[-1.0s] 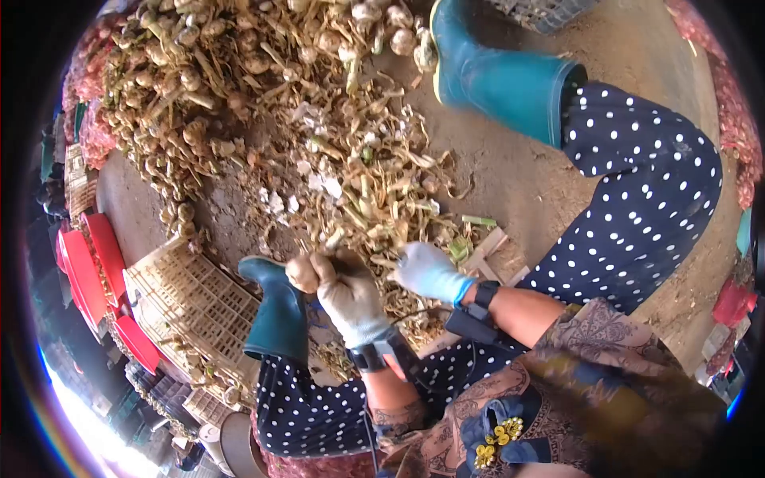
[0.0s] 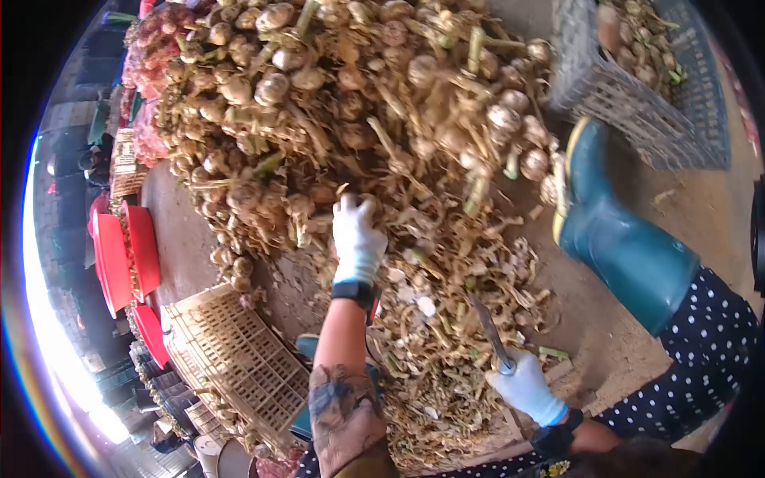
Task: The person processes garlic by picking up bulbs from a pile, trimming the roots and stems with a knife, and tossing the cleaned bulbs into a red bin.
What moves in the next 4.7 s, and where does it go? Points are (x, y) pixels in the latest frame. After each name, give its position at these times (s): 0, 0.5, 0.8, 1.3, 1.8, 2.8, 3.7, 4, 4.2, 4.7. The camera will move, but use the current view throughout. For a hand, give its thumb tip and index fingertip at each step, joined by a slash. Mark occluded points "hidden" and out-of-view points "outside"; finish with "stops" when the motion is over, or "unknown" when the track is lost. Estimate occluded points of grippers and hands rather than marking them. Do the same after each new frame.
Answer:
knife with a broad rectangular blade: (491, 332) (498, 328) (497, 336) (435, 463) (438, 433) hidden (479, 360) (436, 447) (436, 461) (438, 438)
garlic bulb: (356, 201) (360, 213) (373, 303) (426, 459) (423, 433) (352, 431) hidden hidden hidden hidden
garlic bulb: hidden hidden hidden hidden hidden hidden (381, 362) (403, 446) (400, 449) (410, 427)
left hand: (365, 222)/(365, 200) (375, 229)/(365, 198) (358, 312)/(367, 275) (440, 474)/(415, 438) (439, 445)/(416, 423) (333, 431)/(336, 405) (396, 371)/(379, 346) (408, 459)/(392, 425) (405, 477)/(373, 428) (415, 453)/(389, 410)
right hand: (491, 370)/(497, 367) (495, 373)/(499, 367) (499, 382)/(503, 376) (488, 453)/(489, 444) (483, 426)/(479, 416) (484, 395)/(485, 387) (487, 400)/(490, 392) (483, 444)/(486, 437) (484, 454)/(487, 445) (487, 428)/(485, 421)

